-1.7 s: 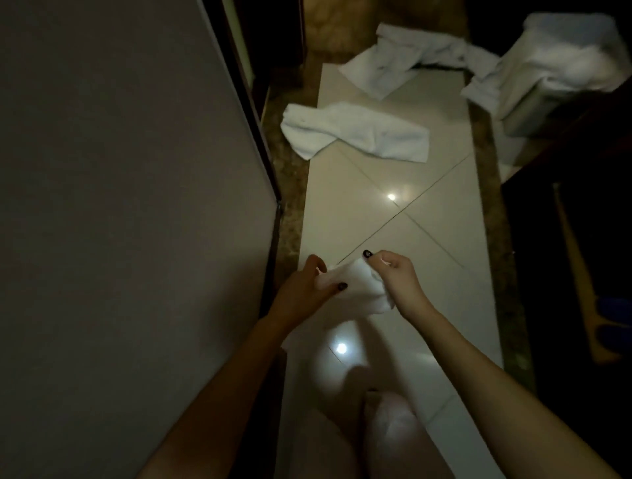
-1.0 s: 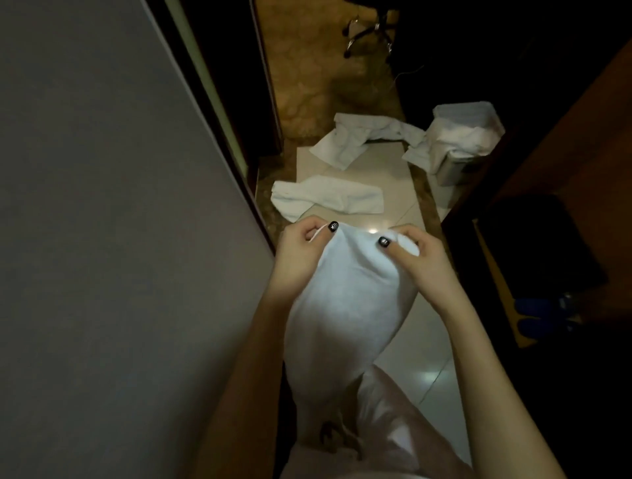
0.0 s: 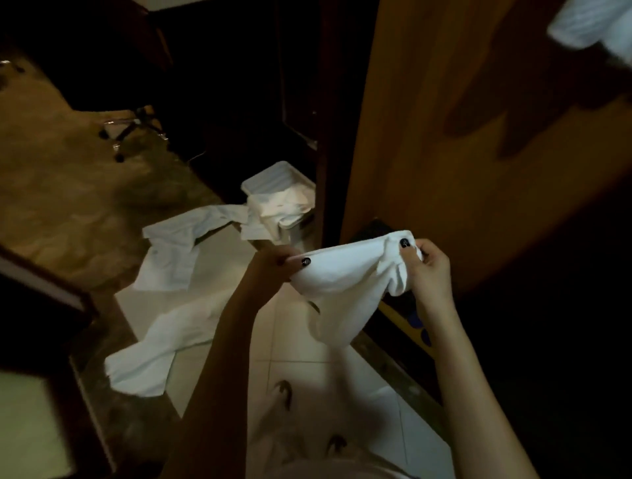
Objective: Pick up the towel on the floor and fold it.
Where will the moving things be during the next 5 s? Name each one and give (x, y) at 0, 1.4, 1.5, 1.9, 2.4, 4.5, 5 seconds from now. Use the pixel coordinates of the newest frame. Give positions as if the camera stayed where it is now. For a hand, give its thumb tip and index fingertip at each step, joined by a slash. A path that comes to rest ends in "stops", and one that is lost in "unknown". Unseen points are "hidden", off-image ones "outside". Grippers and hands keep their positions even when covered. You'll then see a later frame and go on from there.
smooth white towel: (349, 286) (363, 266) (370, 256) (405, 200) (420, 131) hidden (366, 111)
left hand: (305, 263)/(301, 272) (421, 220)/(412, 219) (429, 195)/(419, 195) (446, 89)/(437, 87) outside unknown
right hand: (403, 246)/(398, 256) (431, 223)/(425, 236) (440, 236)/(444, 255) (527, 148)/(535, 172) outside unknown

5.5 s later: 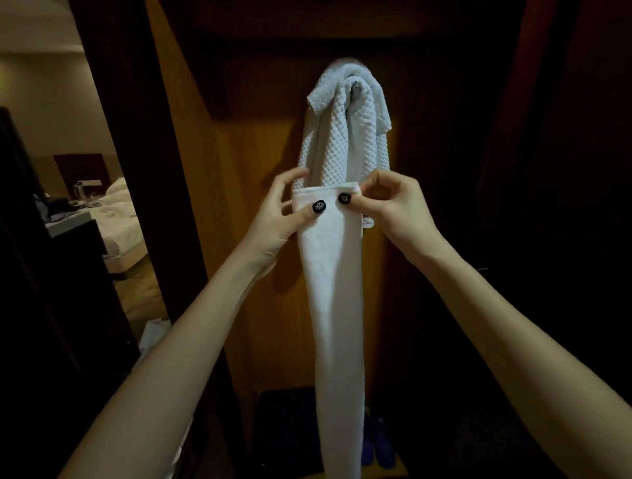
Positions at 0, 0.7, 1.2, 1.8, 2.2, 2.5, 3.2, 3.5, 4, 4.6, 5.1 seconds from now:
smooth white towel: (338, 331) (325, 306) (333, 304) (381, 364) (380, 363) (374, 332) (366, 295) (362, 273) (384, 208) (361, 81) (341, 51)
left hand: (331, 205)/(319, 185) (322, 144)/(322, 137) (303, 139)/(301, 129) (337, 212)/(345, 226) (358, 276)/(358, 252) (353, 246)/(357, 228) (330, 194)/(325, 169) (336, 173)/(337, 147) (309, 144)/(300, 109) (290, 69)/(267, 50) (285, 49)/(270, 42)
right hand: (339, 199)/(357, 201) (326, 268)/(321, 273) (349, 284)/(349, 286) (383, 264)/(383, 273) (375, 263)/(379, 274) (383, 265)/(383, 251) (382, 289)/(383, 283) (388, 274)/(375, 291) (405, 207)/(400, 207) (412, 76)/(404, 69) (384, 45)/(376, 43)

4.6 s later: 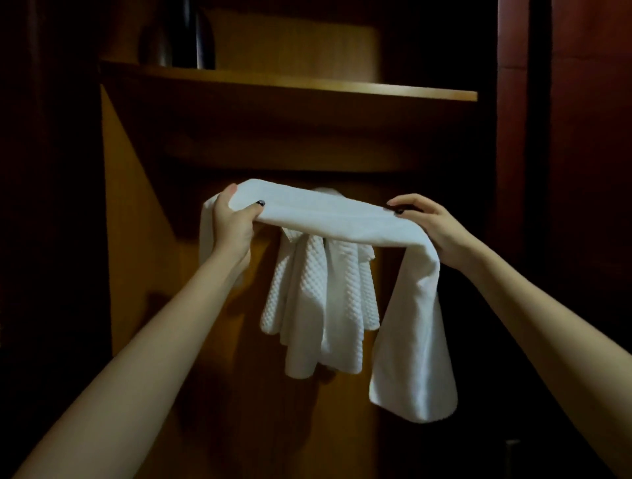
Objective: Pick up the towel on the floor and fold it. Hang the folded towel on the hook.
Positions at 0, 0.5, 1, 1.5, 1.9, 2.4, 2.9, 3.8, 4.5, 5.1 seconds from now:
smooth white towel: (341, 219) (319, 184) (328, 201) (332, 198) (332, 199) (330, 199) (376, 304) stops
left hand: (260, 204)/(237, 185) (260, 181)/(246, 174) (266, 234)/(268, 229) (275, 264)/(267, 256) (291, 282)/(294, 278) (289, 298)/(288, 283) (282, 390)/(276, 362) unknown
right hand: (398, 216)/(388, 209) (362, 180)/(354, 178) (360, 219)/(355, 219) (381, 258)/(383, 249) (363, 281)/(373, 260) (376, 310)/(367, 299) (340, 386)/(351, 367) unknown

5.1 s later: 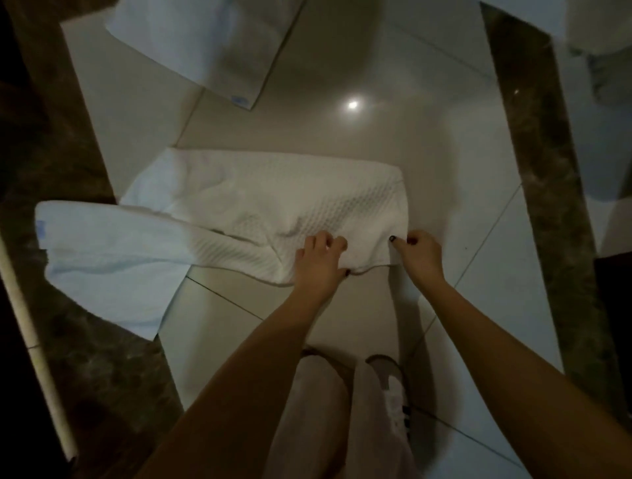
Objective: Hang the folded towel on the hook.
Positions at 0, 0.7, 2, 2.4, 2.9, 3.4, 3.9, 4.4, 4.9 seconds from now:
waffle-textured white towel with embossed logo: (232, 222) (69, 348) hidden hidden hidden hidden hidden hidden hidden
left hand: (348, 272)/(340, 249) outside unknown
right hand: (394, 238)/(398, 244) (567, 406)/(559, 387) unknown

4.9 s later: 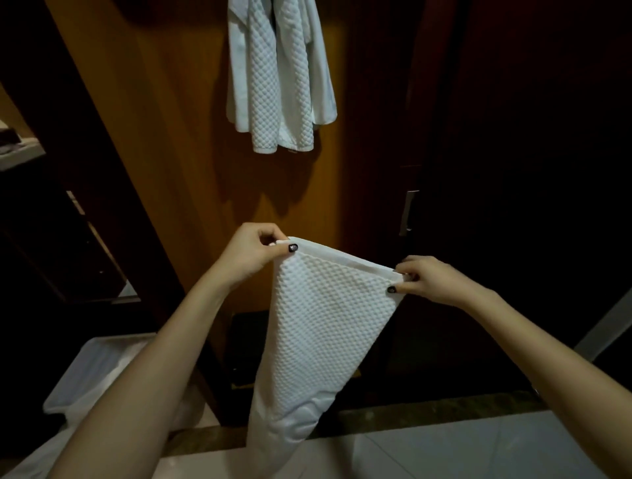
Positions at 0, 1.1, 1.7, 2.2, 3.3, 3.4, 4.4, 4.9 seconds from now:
waffle-textured white towel with embossed logo: (314, 341) (330, 333) (334, 334) (330, 310) (334, 270) (337, 267) (336, 259) (333, 281)
left hand: (296, 247)/(291, 250) (330, 229)/(334, 225) (320, 215)/(327, 211) (308, 204)/(309, 187) (299, 248)/(283, 235) (287, 241)/(286, 234) (336, 245)/(321, 229) (323, 202)/(326, 201)
right hand: (389, 288)/(397, 287) (360, 261)/(353, 260) (325, 223)/(332, 222) (358, 227)/(374, 225) (343, 154)/(339, 138) (344, 148)/(338, 131) (355, 113)/(351, 108) (366, 169)/(388, 137)

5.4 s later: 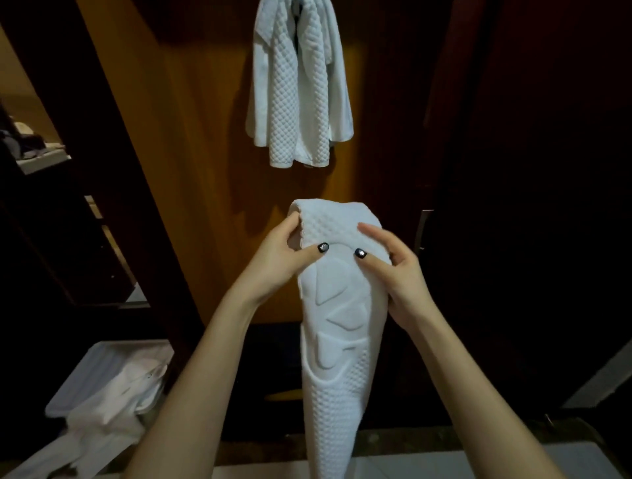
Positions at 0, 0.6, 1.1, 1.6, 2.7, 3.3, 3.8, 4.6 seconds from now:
waffle-textured white towel with embossed logo: (340, 311) (343, 274) (353, 269) (344, 269) (351, 259) (349, 286) (343, 296) (346, 284)
left hand: (329, 241)/(328, 211) (314, 284)/(305, 311) (332, 325)/(302, 345) (297, 311)/(309, 280) (344, 260)/(332, 270) (355, 252)/(340, 191) (325, 215)/(304, 188) (343, 265)/(328, 260)
right hand: (355, 251)/(357, 227) (373, 194)/(373, 178) (392, 176)/(392, 158) (391, 180)/(393, 166) (395, 170)/(392, 153) (373, 183)/(367, 177) (358, 227)/(379, 179) (365, 209)/(377, 175)

